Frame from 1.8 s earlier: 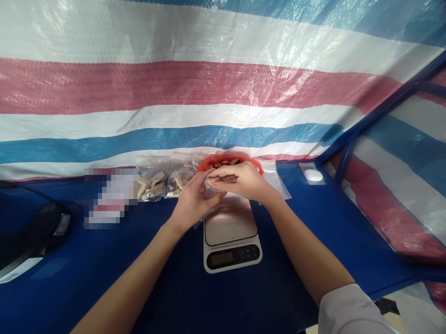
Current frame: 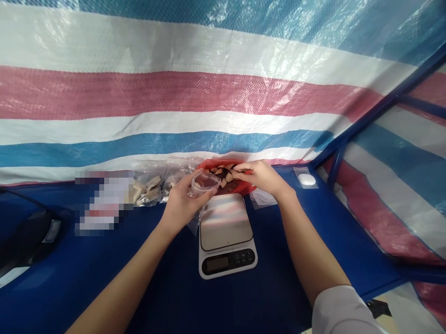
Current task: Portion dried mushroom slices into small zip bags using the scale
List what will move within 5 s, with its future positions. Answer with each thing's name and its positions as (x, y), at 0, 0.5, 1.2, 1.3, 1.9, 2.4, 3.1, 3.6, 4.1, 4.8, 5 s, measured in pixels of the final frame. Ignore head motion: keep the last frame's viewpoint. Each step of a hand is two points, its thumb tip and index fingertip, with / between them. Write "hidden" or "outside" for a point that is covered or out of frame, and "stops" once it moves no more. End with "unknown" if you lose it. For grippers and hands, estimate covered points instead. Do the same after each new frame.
small clear zip bag: (201, 193) (200, 193) (200, 194) (201, 194) (201, 195) (202, 195) (205, 200) (205, 202) (204, 202) (219, 198) (226, 200)
bunch of pale dried mushroom slices: hidden (231, 175) (230, 175) (230, 175) (230, 175) (229, 180) (219, 182) (214, 190) hidden hidden hidden
left hand: (216, 189)/(207, 171) (214, 189)/(206, 170) (215, 191)/(207, 170) (215, 191)/(208, 169) (215, 191)/(206, 168) (216, 192)/(208, 168) (222, 199)/(214, 171) (222, 200)/(215, 172) (219, 199)/(213, 171) (225, 213)/(223, 178) (226, 215)/(221, 186)
right hand: (235, 175)/(230, 174) (237, 177)/(230, 177) (235, 177)/(232, 176) (235, 178)/(231, 174) (233, 172)/(232, 170) (230, 177)/(225, 175) (226, 180)/(222, 172) (213, 192)/(208, 196) unknown

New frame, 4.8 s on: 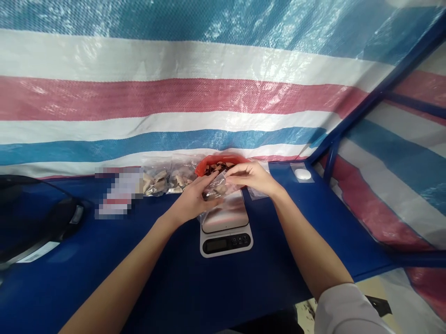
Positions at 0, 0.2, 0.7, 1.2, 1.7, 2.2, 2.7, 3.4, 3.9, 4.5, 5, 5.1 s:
small clear zip bag: (218, 188) (224, 191) (227, 195) (226, 195) (226, 195) (226, 195) (226, 195) (228, 196) (227, 198) (222, 193) (205, 188) (199, 189)
left hand: (223, 201)/(221, 171) (223, 202)/(220, 178) (217, 207)/(217, 190) (191, 211)/(193, 197) (194, 218)/(192, 199) (194, 217)/(193, 199) (193, 214)/(193, 200) (210, 209)/(213, 196) (212, 205)/(214, 193) (234, 206)/(223, 169) (211, 191)/(201, 165) (207, 190)/(195, 165)
right hand: (226, 181)/(223, 178) (235, 185)/(233, 182) (245, 193)/(244, 190) (259, 196)/(255, 188) (254, 205)/(250, 191) (254, 205)/(251, 191) (256, 202)/(252, 189) (245, 194)/(244, 186) (244, 196)/(242, 189) (233, 188)/(230, 185) (224, 177)/(219, 171) (226, 175)/(221, 171)

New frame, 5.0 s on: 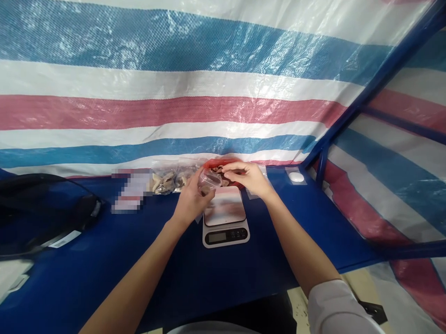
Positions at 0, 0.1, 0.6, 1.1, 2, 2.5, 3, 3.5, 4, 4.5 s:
small clear zip bag: (208, 187) (202, 188) (200, 187) (202, 187) (204, 191) (203, 189) (211, 189) (225, 198) stops
dark dried mushroom slice: hidden hidden (226, 180) (228, 177) (220, 177) (214, 179) hidden hidden hidden hidden
left hand: (213, 190)/(204, 167) (209, 189)/(199, 166) (212, 186)/(208, 167) (212, 186)/(209, 169) (215, 191)/(214, 170) (214, 189)/(212, 168) (222, 191)/(218, 168) (216, 206)/(214, 186) (214, 206)/(215, 191) (196, 211)/(196, 197)
right hand: (224, 176)/(220, 171) (226, 175)/(222, 172) (223, 182)/(220, 183) (223, 181)/(222, 181) (213, 181)/(211, 183) (210, 182)/(205, 182) (215, 181)/(212, 184) (239, 193)/(238, 191) (247, 198)/(245, 196) (255, 204)/(252, 194)

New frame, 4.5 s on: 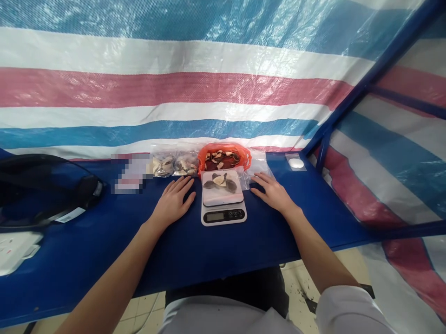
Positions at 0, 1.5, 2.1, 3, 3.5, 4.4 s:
left hand: (194, 193)/(194, 180) (199, 186)/(202, 177) (211, 188)/(215, 180) (227, 161)/(225, 162) (222, 161)/(217, 166) (216, 163)/(215, 167)
right hand: (253, 188)/(250, 179) (251, 180)/(248, 172) (241, 178)/(241, 173) (232, 162)/(228, 161) (238, 159)/(236, 156) (237, 163)/(236, 164)

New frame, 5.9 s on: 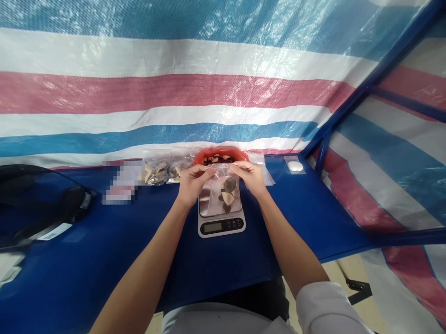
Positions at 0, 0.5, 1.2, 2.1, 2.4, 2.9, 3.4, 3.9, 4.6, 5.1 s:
right hand: (230, 167)/(231, 167) (229, 166)/(229, 169) (229, 169)/(228, 171) (228, 171)/(228, 171) (228, 171)/(228, 171) (228, 172)/(227, 172) (227, 170)/(227, 172) (226, 172)/(226, 173) (226, 172)/(226, 176) (231, 170)/(231, 171)

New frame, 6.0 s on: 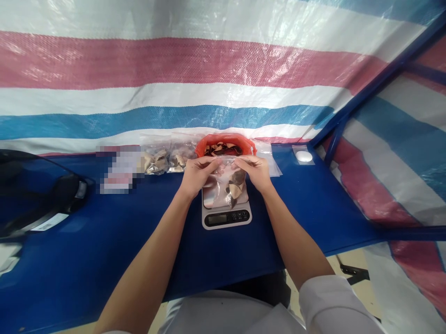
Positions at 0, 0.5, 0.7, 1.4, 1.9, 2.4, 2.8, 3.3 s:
small clear zip bag: (226, 182) (227, 180) (225, 179) (194, 161) (154, 149) (155, 150) (160, 155) (164, 157)
left hand: (223, 161)/(223, 164) (220, 159)/(220, 162) (218, 157)/(219, 161) (165, 160)/(167, 155) (142, 150)/(143, 139) (156, 156)/(159, 146) (159, 156)/(162, 147) (164, 157)/(164, 147)
right hand: (234, 160)/(233, 163) (240, 156)/(238, 156) (238, 159)/(235, 158) (199, 147)/(198, 143) (159, 136)/(158, 133) (166, 150)/(162, 142) (171, 170)/(170, 160) (179, 166)/(175, 162)

